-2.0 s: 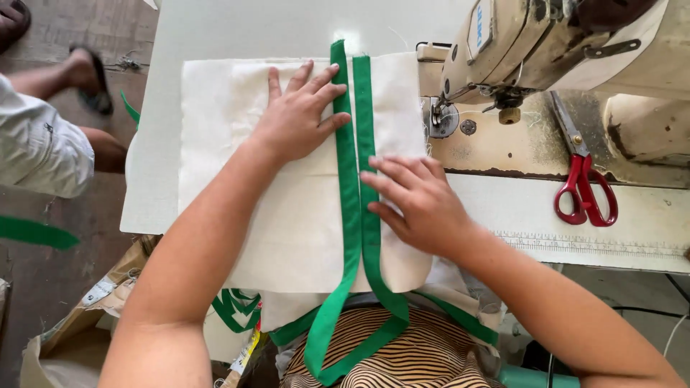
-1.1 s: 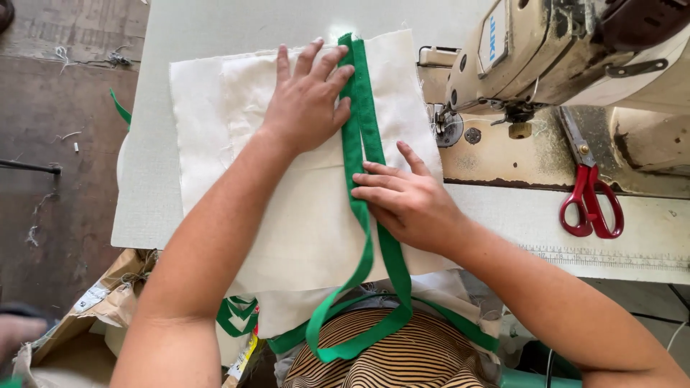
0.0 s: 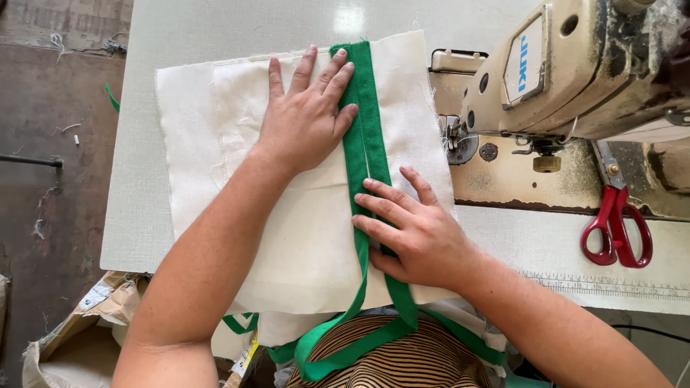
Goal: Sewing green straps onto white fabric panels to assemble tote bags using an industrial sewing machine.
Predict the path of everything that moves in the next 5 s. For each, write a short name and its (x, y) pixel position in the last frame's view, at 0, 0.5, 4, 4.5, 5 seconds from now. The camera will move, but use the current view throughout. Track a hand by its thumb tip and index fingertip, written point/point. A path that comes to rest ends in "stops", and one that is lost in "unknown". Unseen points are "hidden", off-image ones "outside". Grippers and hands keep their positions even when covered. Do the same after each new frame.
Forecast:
white fabric panel with pocket: (306, 178) (306, 178) (306, 133) (314, 139) (295, 143)
green fabric strap: (359, 192) (359, 190) (369, 177) (369, 188) (363, 183)
orange tailor's chalk: hidden hidden outside outside (465, 251)
left hand: (358, 107)/(351, 64) (358, 105)/(350, 69) (373, 215)/(364, 166) (370, 219)/(359, 170) (376, 226)/(360, 171)

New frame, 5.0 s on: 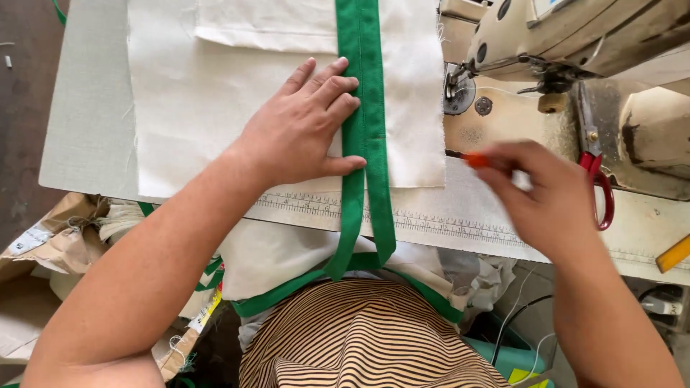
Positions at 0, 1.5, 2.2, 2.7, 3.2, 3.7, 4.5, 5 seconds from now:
white fabric panel with pocket: (286, 59) (269, 75) (269, 75) (269, 75) (327, 86) (317, 88) (316, 77) (316, 77)
green fabric strap: (355, 119) (349, 120) (350, 119) (383, 147) (382, 130) (341, 113) (252, 127) (242, 117)
orange tailor's chalk: (478, 161) (354, 129) (350, 130) (518, 190) (658, 241) stops
left hand: (364, 167)/(353, 106) (364, 162)/(348, 105) (368, 163)/(349, 102) (393, 199)/(382, 139) outside unknown
right hand: (476, 173)/(475, 162) (360, 135)/(358, 130) (350, 130)/(354, 130) unknown

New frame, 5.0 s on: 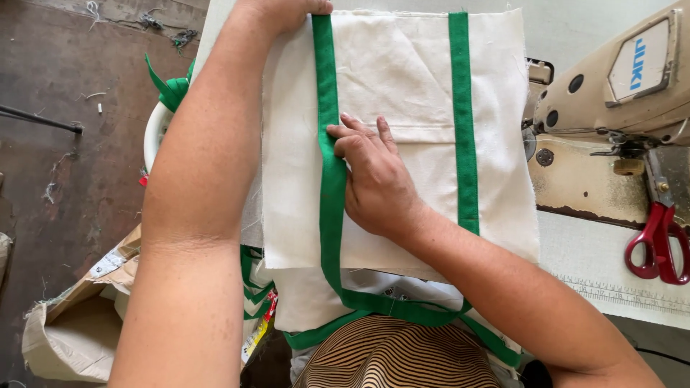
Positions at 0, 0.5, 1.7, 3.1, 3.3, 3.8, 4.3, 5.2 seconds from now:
white fabric panel with pocket: (397, 143) (397, 143) (512, 287) (555, 275) (546, 275) (544, 271) (578, 247) (572, 255)
green fabric strap: (332, 178) (328, 181) (447, 311) (458, 292) (452, 290) (451, 284) (485, 259) (475, 271)
red-handled scissors: (662, 205) (662, 205) (686, 179) outside stops
right hand: (345, 161)/(337, 159) (342, 172)/(327, 161) (633, 195)/(638, 176) (472, 249)/(473, 224) (466, 252)/(474, 213) (461, 250)/(478, 194) (491, 235)/(505, 176) outside

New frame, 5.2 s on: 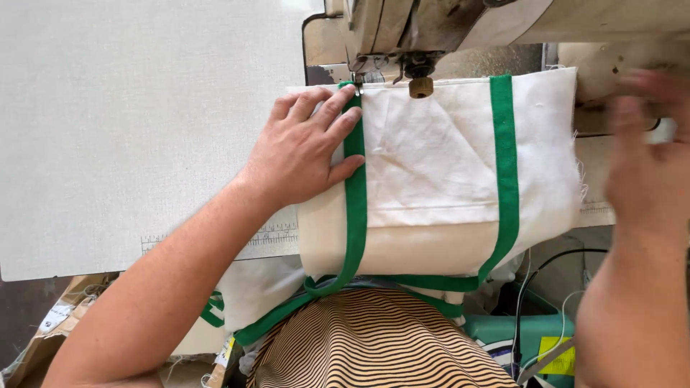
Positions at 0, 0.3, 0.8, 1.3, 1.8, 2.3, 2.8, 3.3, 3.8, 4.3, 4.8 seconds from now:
white fabric panel with pocket: (433, 185) (431, 185) (431, 187) (433, 192) (425, 208) (429, 196) (427, 180) (427, 161) (431, 146) (429, 159) (430, 161)
green fabric strap: (356, 226) (355, 223) (353, 225) (359, 236) (356, 258) (359, 246) (357, 229) (357, 197) (358, 193) (366, 210) (357, 199)
left hand: (361, 159)/(354, 110) (361, 159)/(355, 110) (366, 165)/(357, 108) (359, 278)/(345, 252) (314, 199)/(315, 173) (363, 197)/(352, 148) (361, 219)/(347, 147) (362, 183)/(346, 108) (367, 187)/(337, 129) (387, 332)/(373, 250) (335, 143)/(342, 125)
right hand: (606, 109)/(618, 92) (628, 128)/(668, 101) (641, 118)/(653, 98) (416, 209)/(409, 190) (365, 268)/(355, 255) (367, 262)/(355, 253) (359, 252)/(362, 204) (360, 214)/(360, 167) (368, 182)/(369, 139) (378, 228)/(369, 205) (368, 232)/(354, 222)

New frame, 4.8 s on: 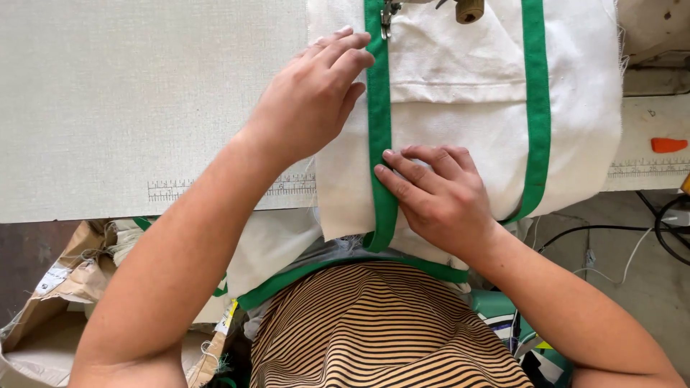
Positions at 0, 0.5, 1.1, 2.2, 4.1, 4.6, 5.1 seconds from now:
white fabric panel with pocket: (464, 102) (458, 101) (460, 67) (458, 58) (442, 22) (436, 8) outside
green fabric strap: (381, 145) (378, 144) (380, 115) (381, 103) (376, 60) (382, 57) (370, 50)
left hand: (358, 85)/(367, 64) (382, 138)/(371, 72) (381, 104)/(372, 38) (384, 141)/(376, 70) outside (379, 3)/outside outside
right hand: (391, 179)/(377, 169) (384, 183)/(385, 128) (380, 150)/(385, 86) (383, 196)/(385, 156) unknown

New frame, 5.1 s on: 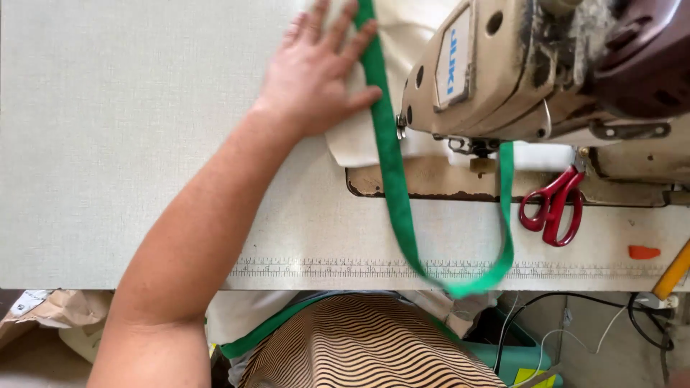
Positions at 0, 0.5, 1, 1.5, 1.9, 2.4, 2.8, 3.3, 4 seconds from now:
white fabric panel with pocket: (404, 65) (248, 84) (239, 90) (197, 57) (180, 122) (168, 126) stops
green fabric strap: (388, 140) (357, 140) (344, 144) (318, 89) (265, 128) (252, 142) stops
red-handled scissors: (568, 181) (568, 181) (568, 181) (568, 181) (577, 176) (579, 193) (496, 271) (247, 315) (345, 304)
left hand: (384, 91)/(373, 20) (323, 159)/(295, 96) (265, 189)/(210, 131) (300, 148)/(260, 84) (236, 224)/(179, 162) (208, 158)/(211, 148) (273, 146)/(290, 144) (201, 207)/(255, 178) (224, 242)/(247, 238)

